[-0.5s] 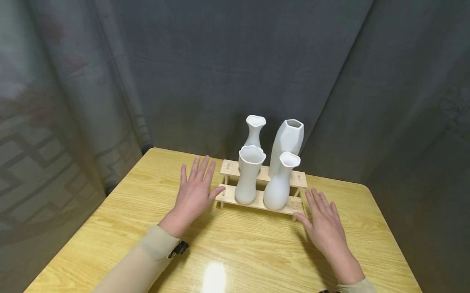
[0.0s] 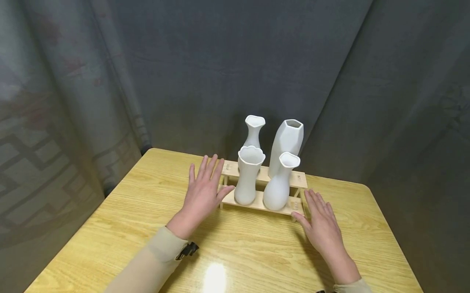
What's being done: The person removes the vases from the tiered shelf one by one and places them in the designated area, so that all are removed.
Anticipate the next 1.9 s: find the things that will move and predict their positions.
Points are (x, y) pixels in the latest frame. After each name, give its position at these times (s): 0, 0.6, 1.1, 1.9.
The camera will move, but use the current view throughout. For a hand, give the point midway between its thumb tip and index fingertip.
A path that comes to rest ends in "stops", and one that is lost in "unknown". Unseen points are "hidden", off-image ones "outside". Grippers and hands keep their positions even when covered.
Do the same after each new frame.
left hand: (229, 174) (238, 172) (245, 170) (249, 170)

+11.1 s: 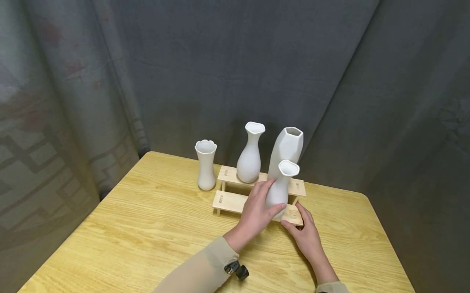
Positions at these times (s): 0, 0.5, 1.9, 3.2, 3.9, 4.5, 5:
white bulbous narrow-necked vase: (280, 190) (280, 189) (274, 188) (192, 173) (181, 164) (183, 162) (185, 162)
left hand: (283, 192) (283, 193) (277, 192) (194, 177) (181, 166) (183, 163) (184, 163)

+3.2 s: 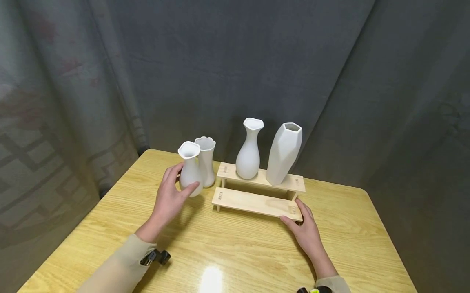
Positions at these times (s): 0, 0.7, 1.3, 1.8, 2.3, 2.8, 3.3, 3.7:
white bulbous narrow-necked vase: (191, 170) (179, 162) (182, 159) stops
left hand: (193, 175) (180, 164) (182, 160) (183, 160) (184, 161) (179, 156) (187, 145) (216, 147)

